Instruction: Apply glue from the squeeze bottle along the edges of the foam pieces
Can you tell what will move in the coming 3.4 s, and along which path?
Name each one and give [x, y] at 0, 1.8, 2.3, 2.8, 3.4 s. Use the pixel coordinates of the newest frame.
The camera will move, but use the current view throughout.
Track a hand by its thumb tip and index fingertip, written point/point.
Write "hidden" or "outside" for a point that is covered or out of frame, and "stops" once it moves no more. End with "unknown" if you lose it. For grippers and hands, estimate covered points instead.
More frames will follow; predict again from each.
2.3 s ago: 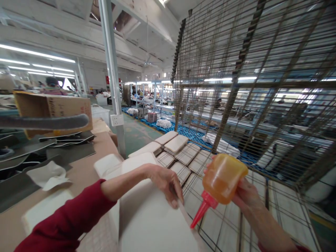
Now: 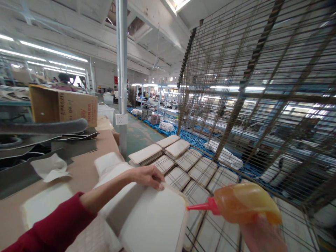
white rounded rectangular foam piece: [150, 218] [140, 217] [135, 215] [143, 212] [141, 212]
amber glue squeeze bottle with red nozzle: [243, 204] hidden [245, 220] [235, 212] [226, 204]
left hand: [165, 192]/[162, 192] [158, 185]/[153, 188] [155, 177]/[151, 181] [153, 177]/[148, 182] [149, 177]/[147, 180]

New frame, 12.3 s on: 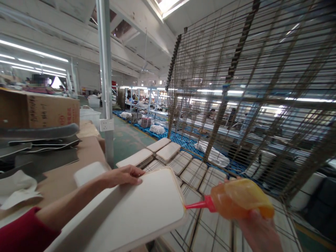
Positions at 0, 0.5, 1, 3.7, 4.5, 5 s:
white rounded rectangular foam piece: [129, 216] [130, 213] [139, 210] [140, 215] [141, 202] [144, 203]
amber glue squeeze bottle with red nozzle: [242, 205] [243, 208] [245, 212] hidden hidden [199, 184]
left hand: [146, 184]/[150, 186] [144, 183]/[147, 187] [145, 184]/[152, 187] [148, 174]/[149, 178] [144, 168]/[141, 170] [144, 178]/[149, 175]

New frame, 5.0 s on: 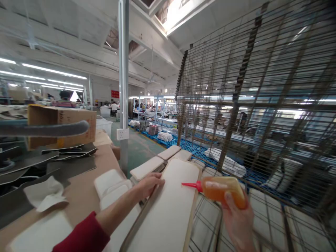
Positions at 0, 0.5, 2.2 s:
white rounded rectangular foam piece: [168, 209] [162, 206] [190, 219]
amber glue squeeze bottle with red nozzle: [222, 190] [213, 224] [244, 240]
left hand: [166, 184]/[169, 181] [159, 180]/[166, 174] [184, 193]/[188, 185]
right hand: [227, 188]/[233, 182] [218, 225]/[225, 210] [260, 238]/[264, 222]

